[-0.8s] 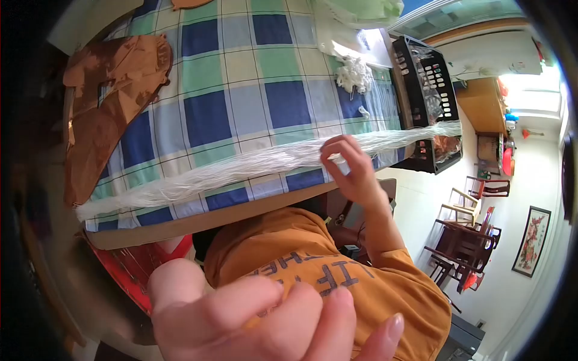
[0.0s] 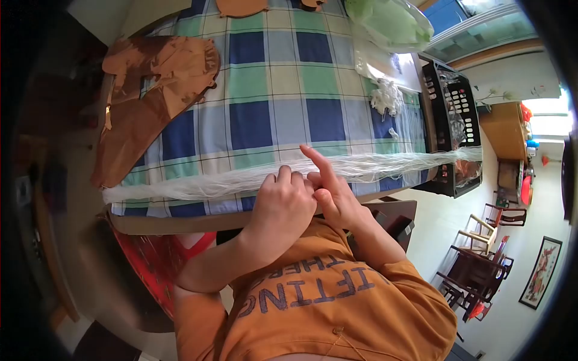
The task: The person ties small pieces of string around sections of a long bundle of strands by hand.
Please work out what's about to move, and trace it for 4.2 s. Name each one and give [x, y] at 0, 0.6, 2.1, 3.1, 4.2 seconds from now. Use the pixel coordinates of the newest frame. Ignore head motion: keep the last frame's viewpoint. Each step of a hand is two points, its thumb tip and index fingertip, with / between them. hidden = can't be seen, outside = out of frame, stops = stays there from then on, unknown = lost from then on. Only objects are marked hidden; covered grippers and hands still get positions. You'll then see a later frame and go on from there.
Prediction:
single white string: hidden [317, 198] [305, 201] [332, 212] [318, 201]
left hand: [299, 195]/[298, 180] [301, 220]/[301, 228] [304, 192]/[314, 206] [323, 226]/[327, 227] [311, 205]/[321, 197]
right hand: [314, 191]/[306, 146] [331, 181]/[325, 175] [313, 218]/[312, 214] [335, 202]/[333, 198] [323, 213]/[325, 208]

